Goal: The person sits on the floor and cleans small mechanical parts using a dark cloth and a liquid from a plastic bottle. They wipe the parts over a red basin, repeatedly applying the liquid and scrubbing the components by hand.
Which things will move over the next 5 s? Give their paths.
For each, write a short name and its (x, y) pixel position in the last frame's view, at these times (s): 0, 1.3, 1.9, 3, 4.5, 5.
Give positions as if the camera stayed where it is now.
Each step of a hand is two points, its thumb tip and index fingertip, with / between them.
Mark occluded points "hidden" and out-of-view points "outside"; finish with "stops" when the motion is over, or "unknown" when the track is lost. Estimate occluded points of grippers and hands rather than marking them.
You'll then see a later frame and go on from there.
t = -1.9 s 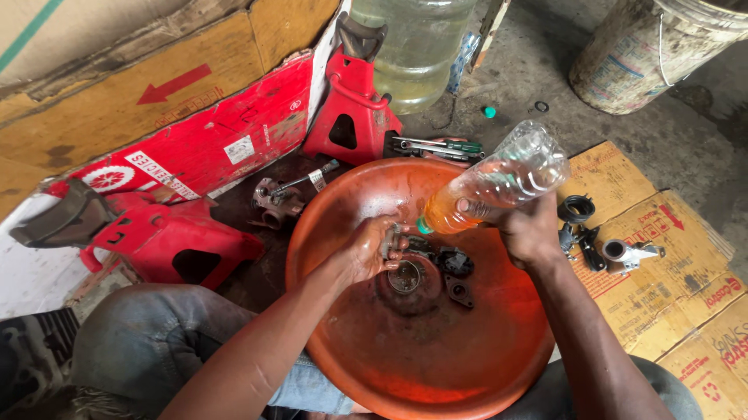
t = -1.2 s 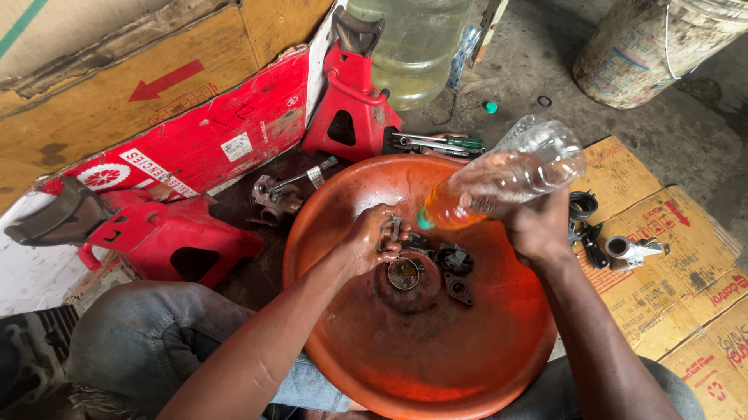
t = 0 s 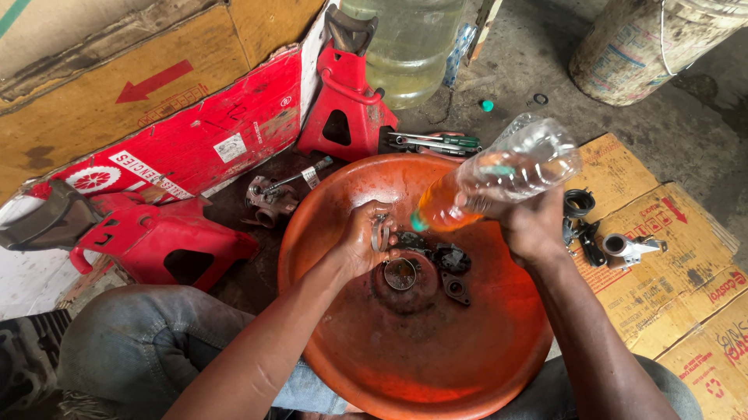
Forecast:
metal hose clamp: (380, 234) (388, 229) (389, 234) (395, 241) (395, 232) (393, 226)
left hand: (388, 205)/(387, 220) (386, 201)/(394, 216) (390, 206)/(398, 217) (395, 211)/(407, 225) (387, 209)/(403, 216) (392, 198)/(401, 214)
right hand: (500, 210)/(506, 155) (467, 195)/(492, 160) (467, 200)/(494, 164) (454, 202)/(474, 166) (463, 198)/(488, 163) (475, 197)/(494, 160)

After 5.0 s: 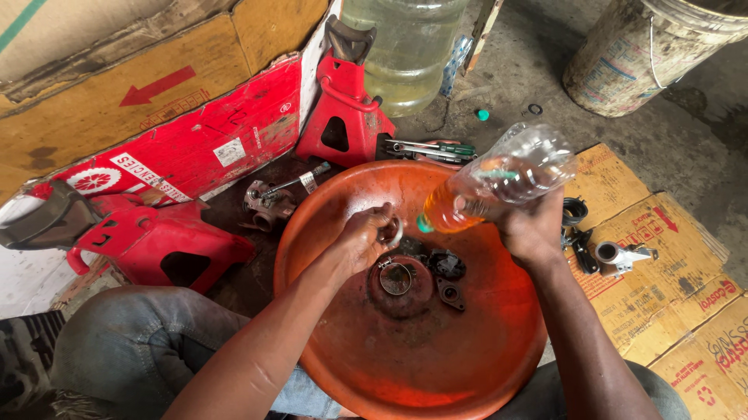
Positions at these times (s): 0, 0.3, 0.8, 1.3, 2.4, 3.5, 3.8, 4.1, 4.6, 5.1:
green-capped plastic bottle of orange liquid: (499, 180) (499, 180) (514, 169) (511, 177) (519, 174) outside (741, 213) (729, 192) (667, 164) (550, 171)
metal hose clamp: (392, 231) (390, 228) (407, 236) (411, 234) (407, 236) (579, 234) (593, 276) (580, 273) (562, 269) (562, 269)
metal hose clamp: (395, 279) (395, 279) (395, 279) (395, 279) (395, 279) (395, 279) (395, 279) (395, 279) (395, 279) (411, 268)
left hand: (391, 203)/(400, 219) (378, 205)/(392, 216) (413, 221)/(413, 218) (402, 224)/(408, 221) (398, 231)/(397, 233) (572, 219)/(561, 221) (596, 255)/(587, 243) (564, 246)/(554, 244) (472, 218)/(472, 219) (410, 287)/(406, 248)
right hand: (473, 203)/(492, 167) (464, 207)/(492, 169) (502, 176)/(504, 160) (521, 158)/(500, 173) (537, 154)/(512, 169) outside/(744, 184) outside/(731, 200) outside/(716, 186) (703, 160)/(651, 158) (581, 147)/(539, 167)

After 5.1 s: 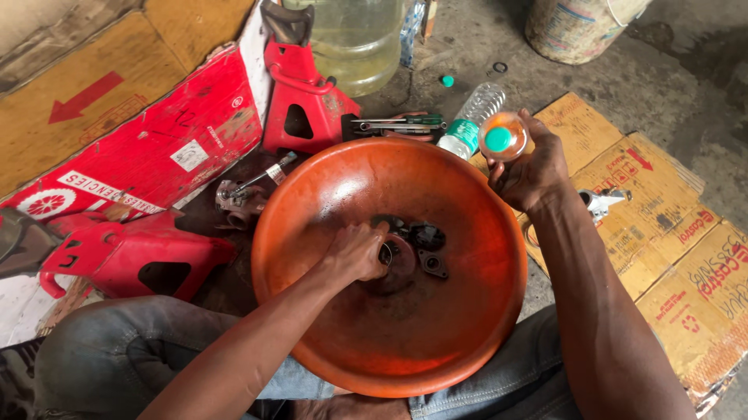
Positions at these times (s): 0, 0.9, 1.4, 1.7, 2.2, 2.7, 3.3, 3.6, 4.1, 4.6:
green-capped plastic bottle of orange liquid: (504, 138) (464, 142) (459, 147) (445, 155) (444, 152) (442, 150) (442, 150) (441, 151) (444, 150) (449, 145)
metal hose clamp: (383, 253) (363, 218) (360, 216) (351, 222) (351, 221) (344, 221) (345, 218) (347, 218) (345, 223) (345, 225)
left hand: (383, 272)/(376, 234) (364, 239)/(374, 207) (351, 211)/(367, 204) (342, 197)/(356, 207) (341, 199)/(361, 209) (333, 199)/(360, 209) (340, 197)/(350, 200) (336, 196)/(356, 207) (336, 201)/(361, 201) (337, 203)/(365, 203)
right hand: (529, 109)/(493, 135) (433, 170)/(450, 139) (432, 171)/(448, 137) (422, 180)/(438, 143) (416, 182)/(434, 142) (416, 182)/(434, 137) (420, 185)/(427, 148) (413, 179)/(427, 145) (416, 176)/(429, 146) (419, 174)/(433, 142)

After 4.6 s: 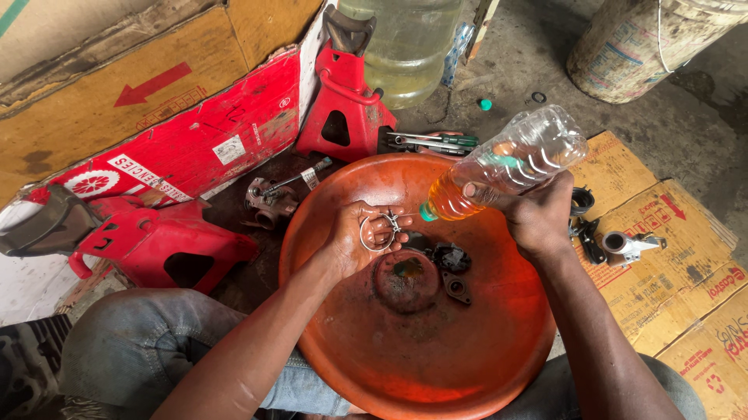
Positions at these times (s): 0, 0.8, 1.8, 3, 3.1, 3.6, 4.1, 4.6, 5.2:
green-capped plastic bottle of orange liquid: (506, 165) (499, 166) (512, 163) (509, 168) (507, 168) (541, 153) (565, 149) (622, 148) (663, 142)
metal hose clamp: (378, 231) (379, 233) (371, 234) (383, 222) (384, 222) (407, 217) (417, 198) (408, 206) (422, 230)
left hand: (373, 208)/(400, 211) (382, 210)/(396, 210) (375, 201)/(387, 197) (402, 223)/(395, 174) (401, 226)/(397, 179) (413, 196)/(418, 182) (415, 200)/(420, 192) (399, 200)/(406, 193) (421, 211)/(402, 216)
right hand: (471, 190)/(489, 160) (465, 191)/(487, 159) (478, 187)/(503, 149) (471, 191)/(492, 152) (470, 193)/(490, 155) (521, 154)/(536, 146) (584, 133)/(551, 143) (648, 129)/(605, 138) (708, 136)/(650, 143)

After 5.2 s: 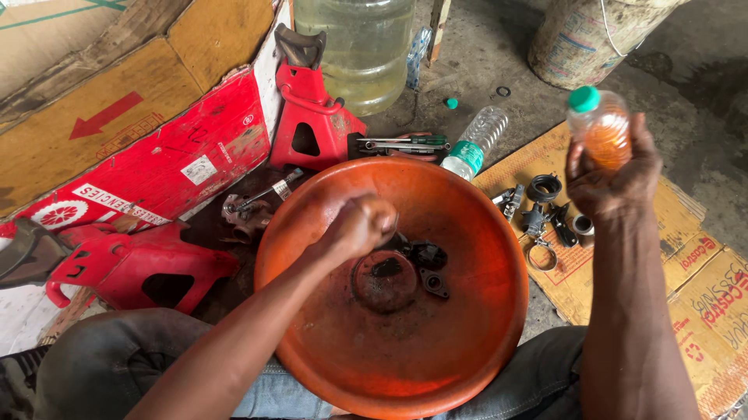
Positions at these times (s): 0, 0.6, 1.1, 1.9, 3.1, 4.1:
green-capped plastic bottle of orange liquid: (600, 128) (686, 151) (670, 153) (505, 142) (353, 126) (353, 126)
metal hose clamp: (386, 231) (532, 214) (551, 234) hidden (542, 235) (542, 235)
small dark cloth: (428, 255) (428, 255) (428, 255) (428, 255) (399, 218) (428, 218)
left hand: (389, 214)/(370, 220) (520, 199)/(518, 194) (546, 226)/(544, 223) (388, 234)/(396, 234) (385, 224)/(389, 212) (393, 249)/(391, 249)
right hand: (644, 120)/(596, 130) (729, 153)/(678, 148) (705, 157)/(651, 158) (525, 122)/(489, 138) (388, 225)/(384, 217) (415, 191)/(416, 206)

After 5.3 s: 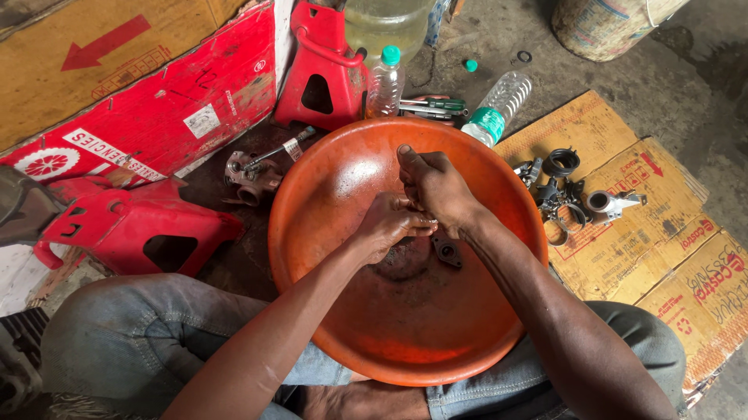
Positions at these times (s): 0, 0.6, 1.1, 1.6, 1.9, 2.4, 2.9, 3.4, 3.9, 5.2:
small dark cloth: (417, 201) (462, 176) hidden hidden hidden hidden (457, 207) (439, 205) (425, 203) (428, 197)
small metal bolts: hidden hidden hidden hidden hidden (378, 206) (370, 214) (402, 203) (410, 211) (398, 206)
left hand: (428, 218)/(429, 219) (426, 212)/(424, 208) (432, 219)/(437, 197) (423, 220)/(419, 207) (399, 208)/(402, 203) (381, 201)/(383, 197) (389, 197)/(389, 200) (398, 199)/(404, 204) (407, 205)/(414, 208) (390, 206)/(397, 208)
right hand: (402, 145)/(413, 180) (449, 149)/(449, 165) (442, 156)/(448, 170) (440, 179)/(451, 186) (460, 245)/(453, 234) (450, 238)/(452, 230) (447, 223)/(453, 227) (427, 180)/(420, 196) (414, 146)/(421, 186) (410, 206)/(409, 192)

